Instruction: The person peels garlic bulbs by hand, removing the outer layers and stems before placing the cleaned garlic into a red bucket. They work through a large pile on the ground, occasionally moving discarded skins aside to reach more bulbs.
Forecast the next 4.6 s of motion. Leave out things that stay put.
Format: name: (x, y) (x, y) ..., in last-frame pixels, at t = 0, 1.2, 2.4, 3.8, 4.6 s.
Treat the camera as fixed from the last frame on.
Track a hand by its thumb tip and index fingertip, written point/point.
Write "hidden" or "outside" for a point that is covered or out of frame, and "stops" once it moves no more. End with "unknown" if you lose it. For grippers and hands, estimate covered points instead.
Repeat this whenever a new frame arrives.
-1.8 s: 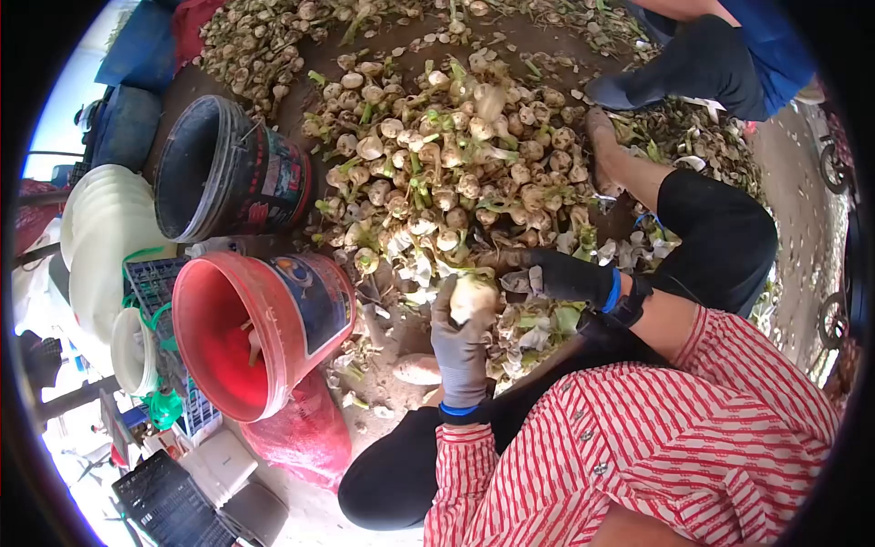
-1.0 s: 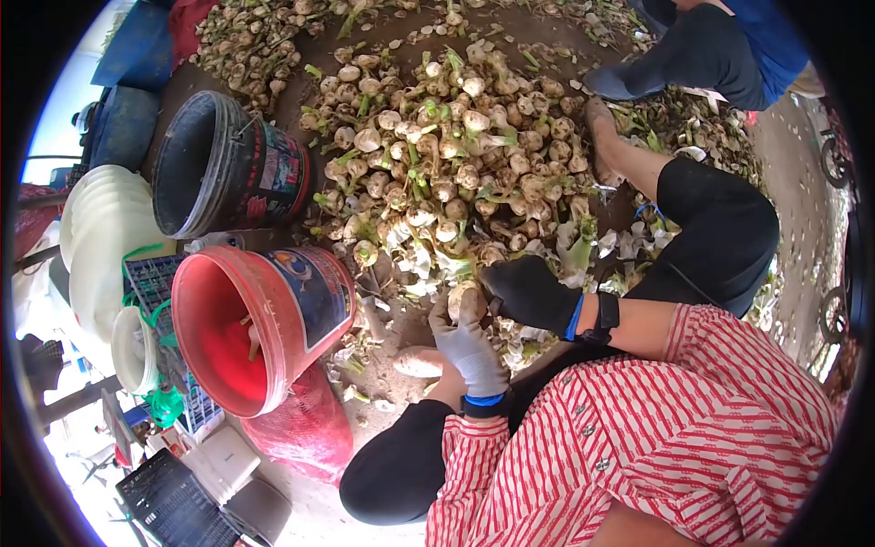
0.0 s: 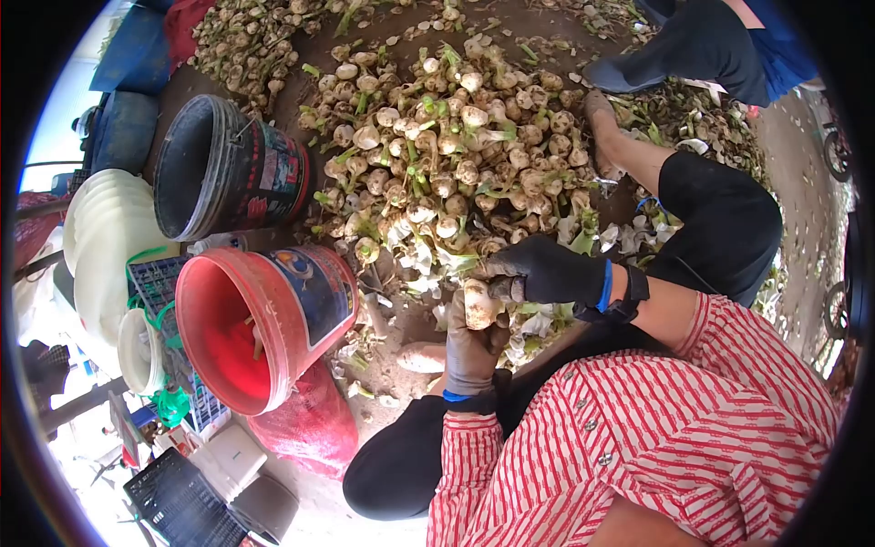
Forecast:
garlic bulb: (479, 304) (492, 294) (469, 282) (186, 148) hidden
left hand: (455, 295)/(483, 294) (471, 312)/(467, 266) (457, 300)/(465, 269) (407, 240)/(401, 228) (481, 281)/(443, 258)
right hand: (512, 287)/(483, 271) (502, 249)/(493, 250) (543, 280)/(519, 253) (455, 164)/(446, 148) (461, 258)/(465, 251)

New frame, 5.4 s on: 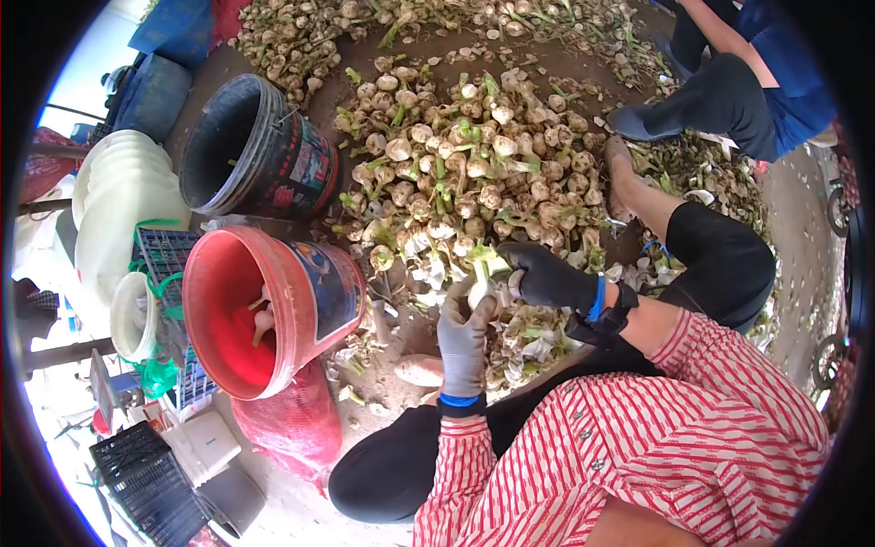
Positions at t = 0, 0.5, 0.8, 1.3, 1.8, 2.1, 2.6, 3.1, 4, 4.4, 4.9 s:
garlic bulb: (481, 293) (484, 323) (456, 300) (210, 292) hidden hidden hidden hidden hidden hidden hidden
garlic bulb: hidden hidden hidden hidden (497, 267) (496, 283) (499, 287) (488, 283) (434, 318) (413, 274) hidden
left hand: (473, 298)/(474, 282) (463, 309)/(479, 301) (432, 299)/(453, 286) (335, 308)/(360, 272) (514, 291)/(476, 253) (507, 298)/(475, 268) (513, 301)/(483, 269) (460, 287)/(498, 276) (437, 306)/(443, 284) (380, 270)/(402, 258) (461, 257)/(464, 248)
right hand: (507, 274)/(493, 258) (530, 283)/(515, 283) (555, 252)/(516, 243) (574, 214)/(573, 192) (518, 248)/(508, 242) (506, 274)/(508, 261) (515, 270)/(505, 261) (512, 268)/(505, 239) (523, 319)/(512, 317) (570, 308)/(568, 304) (536, 213)/(529, 198)

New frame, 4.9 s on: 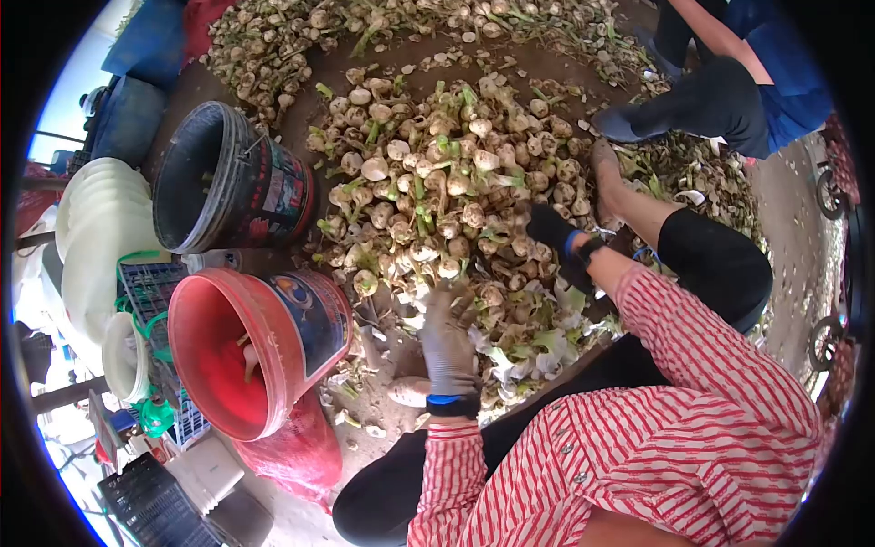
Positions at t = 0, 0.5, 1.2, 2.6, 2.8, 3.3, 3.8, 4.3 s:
garlic bulb: hidden (474, 307) (471, 323) (470, 327) (465, 327) (470, 334) (429, 352) (201, 374)
left hand: (445, 293)/(448, 279) (489, 312)/(460, 292) (483, 335)/(458, 311) (479, 338)/(464, 314) (447, 340)/(460, 315) (466, 334)/(452, 314) (439, 345)/(448, 333) (301, 371)/(303, 348)
right hand: (521, 230)/(514, 214) (479, 295)/(476, 284) (491, 305)/(472, 306) (492, 308)/(481, 300) (484, 320)/(482, 303) (504, 314)/(490, 308) (511, 369)/(503, 365) (511, 335)/(498, 326)

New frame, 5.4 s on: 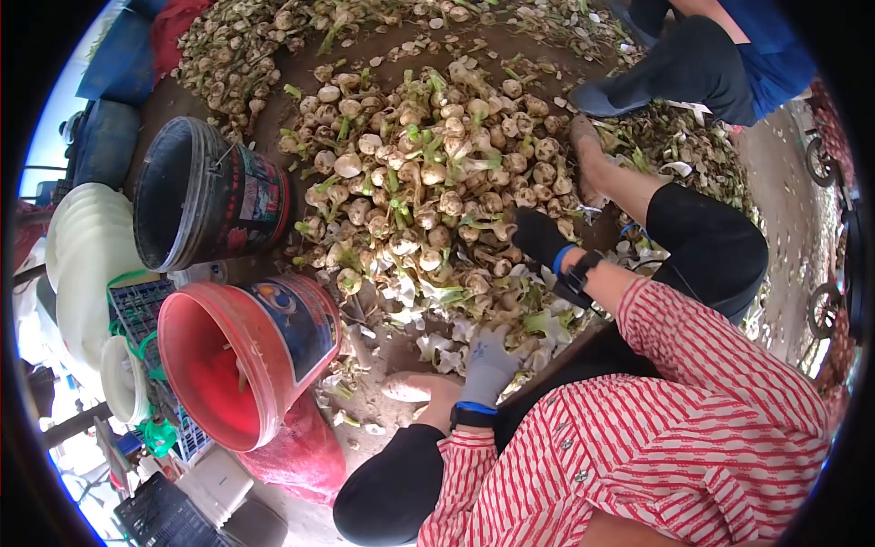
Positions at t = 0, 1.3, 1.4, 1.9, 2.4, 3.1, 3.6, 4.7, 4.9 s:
garlic bulb: hidden (450, 324) (447, 321) (440, 314) (437, 336) (443, 323) (443, 325) (180, 372) (220, 341)
left hand: (528, 340)/(504, 326) (423, 330)/(437, 307) (412, 328)/(436, 304) (430, 331)/(422, 311) (414, 365)/(442, 323) (459, 338)/(443, 320) (425, 332)/(432, 313) (292, 378)/(300, 342) (396, 330)/(393, 313)
right hand: (510, 229)/(510, 219) (468, 309)/(468, 302) (455, 303)/(457, 300) (461, 300)/(463, 293) (483, 265)/(472, 276) (479, 321)/(456, 303) (471, 324)/(451, 313) (445, 284)/(429, 261) (432, 270)/(419, 254)

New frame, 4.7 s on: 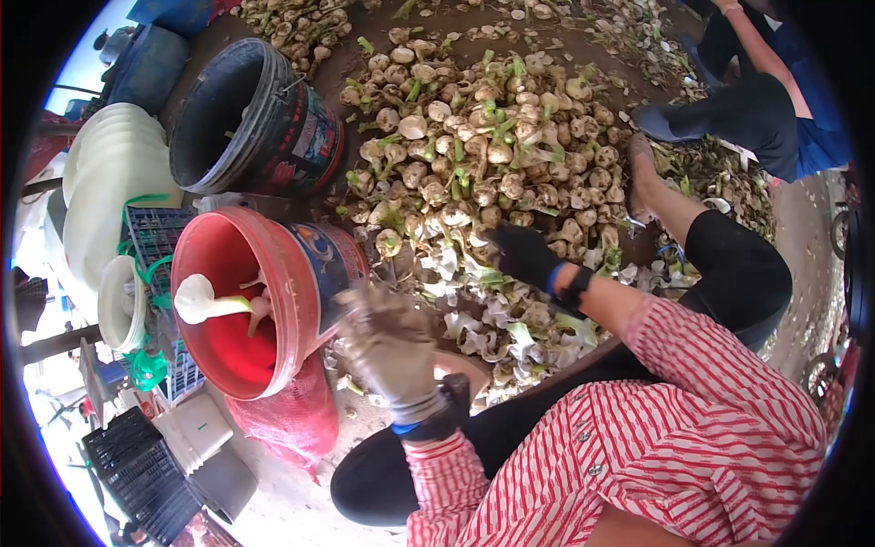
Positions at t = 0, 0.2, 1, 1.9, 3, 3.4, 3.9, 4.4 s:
garlic bulb: (195, 298) (249, 273) hidden hidden hidden hidden hidden hidden
garlic bulb: hidden hidden (505, 298) (501, 296) (495, 307) (488, 305) (494, 311) (475, 342)
left hand: (338, 322)/(357, 283) (449, 295)/(446, 278) (511, 305)/(497, 278) (504, 304)/(488, 281) (464, 313)/(500, 296) (464, 307)/(500, 304) (500, 307)/(486, 292) (440, 330)/(484, 319)
right hand: (497, 261)/(486, 235) (481, 246)/(471, 228) (517, 280)/(507, 275) (508, 268)/(500, 266) (521, 282)/(508, 259) (514, 286)/(502, 269) (526, 296)/(524, 292) (531, 352)/(520, 353)

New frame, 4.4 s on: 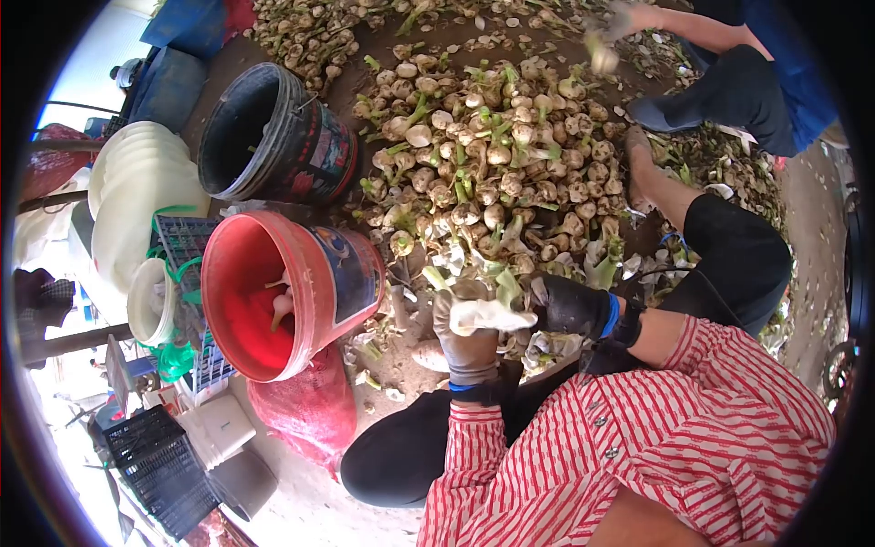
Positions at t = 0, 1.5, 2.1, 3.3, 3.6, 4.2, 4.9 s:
garlic bulb: (466, 317) (446, 304) (287, 313) hidden hidden hidden hidden
garlic bulb: hidden hidden hidden (504, 279) (492, 289) (486, 272) (467, 299)
left hand: (435, 307)/(472, 295) (450, 303)/(457, 295) (319, 323)/(337, 292) (521, 294)/(493, 261) (454, 285)/(498, 271) (490, 281)/(476, 257) (437, 291)/(463, 269)
right hand: (519, 327)/(510, 328) (510, 383)/(479, 361) (516, 255)/(504, 237) (517, 261)/(521, 258) (530, 266)/(509, 246) (531, 266)/(521, 271) (543, 302)/(536, 285)

